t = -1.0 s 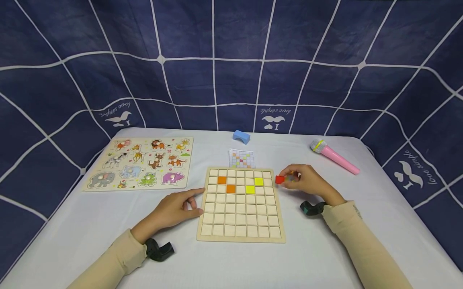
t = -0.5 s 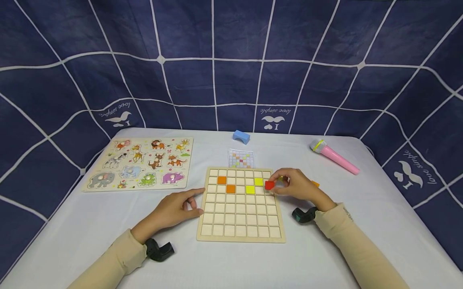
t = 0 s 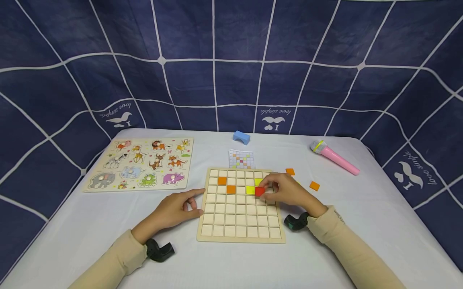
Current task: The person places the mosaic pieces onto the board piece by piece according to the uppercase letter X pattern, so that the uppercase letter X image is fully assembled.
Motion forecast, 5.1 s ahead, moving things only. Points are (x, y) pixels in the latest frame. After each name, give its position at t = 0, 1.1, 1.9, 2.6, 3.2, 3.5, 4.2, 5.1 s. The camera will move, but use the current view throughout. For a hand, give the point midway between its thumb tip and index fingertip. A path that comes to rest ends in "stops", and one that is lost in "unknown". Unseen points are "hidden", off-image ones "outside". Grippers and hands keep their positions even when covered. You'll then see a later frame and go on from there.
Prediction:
red square mosaic tile: (260, 191) (243, 198) stops
right hand: (259, 195) (241, 202) (240, 203) (253, 196) (278, 187) (290, 182) (297, 184) (296, 194)

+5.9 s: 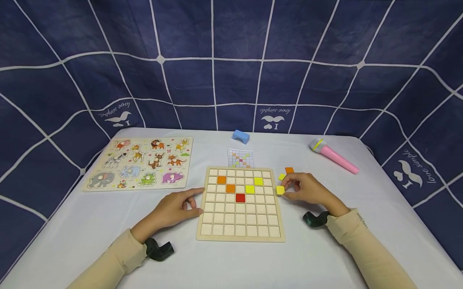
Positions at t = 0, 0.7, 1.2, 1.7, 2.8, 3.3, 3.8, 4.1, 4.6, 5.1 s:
yellow square mosaic tile: (280, 190) (266, 196) (255, 200) (242, 203) (230, 207) stops
right hand: (283, 195) (268, 201) (258, 205) (244, 208) (231, 212) (234, 210) (248, 204) (260, 198) (288, 187) (311, 177)

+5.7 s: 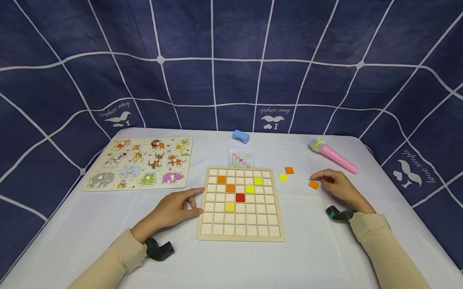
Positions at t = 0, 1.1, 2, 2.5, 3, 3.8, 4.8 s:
orange square mosaic tile: (313, 185) (308, 184) (293, 187) (280, 194) (271, 199) (255, 205) (251, 208)
right hand: (317, 181) (311, 186) (297, 191) (283, 198) (273, 202) (255, 208) (253, 210)

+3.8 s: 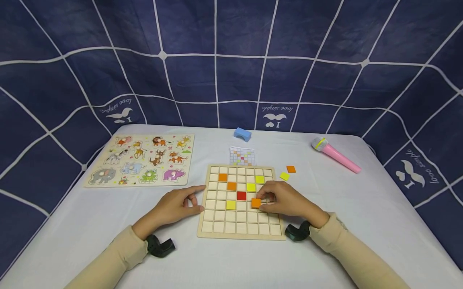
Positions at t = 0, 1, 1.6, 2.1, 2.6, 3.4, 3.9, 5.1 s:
yellow square mosaic tile: (284, 176) (284, 176) (284, 176) (284, 176) (285, 176) (285, 179) (282, 180) (252, 200)
right hand: (257, 207) (254, 208) (272, 195) (284, 182) (286, 178) (288, 182) (285, 184) (255, 206)

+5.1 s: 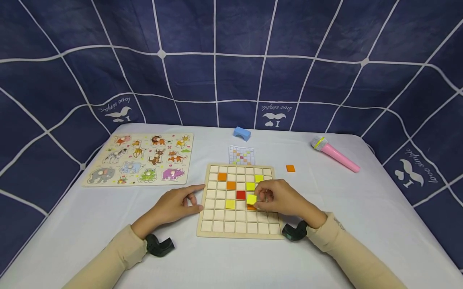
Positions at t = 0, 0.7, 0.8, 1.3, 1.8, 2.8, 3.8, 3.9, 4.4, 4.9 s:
yellow square mosaic tile: (251, 199) (234, 206) (232, 207) (224, 213) (219, 214) stops
right hand: (254, 205) (236, 212) (234, 214) (225, 218) (220, 219) (233, 216) (282, 171) (286, 168) (300, 162) (295, 167)

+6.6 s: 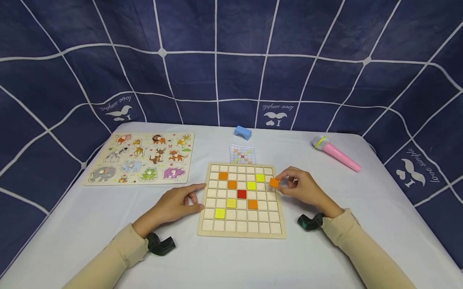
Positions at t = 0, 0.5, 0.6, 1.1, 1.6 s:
orange square mosaic tile: (274, 183) (271, 196) (271, 199) (267, 209) hidden
right hand: (278, 187) (273, 200) (271, 204) (269, 215) unknown

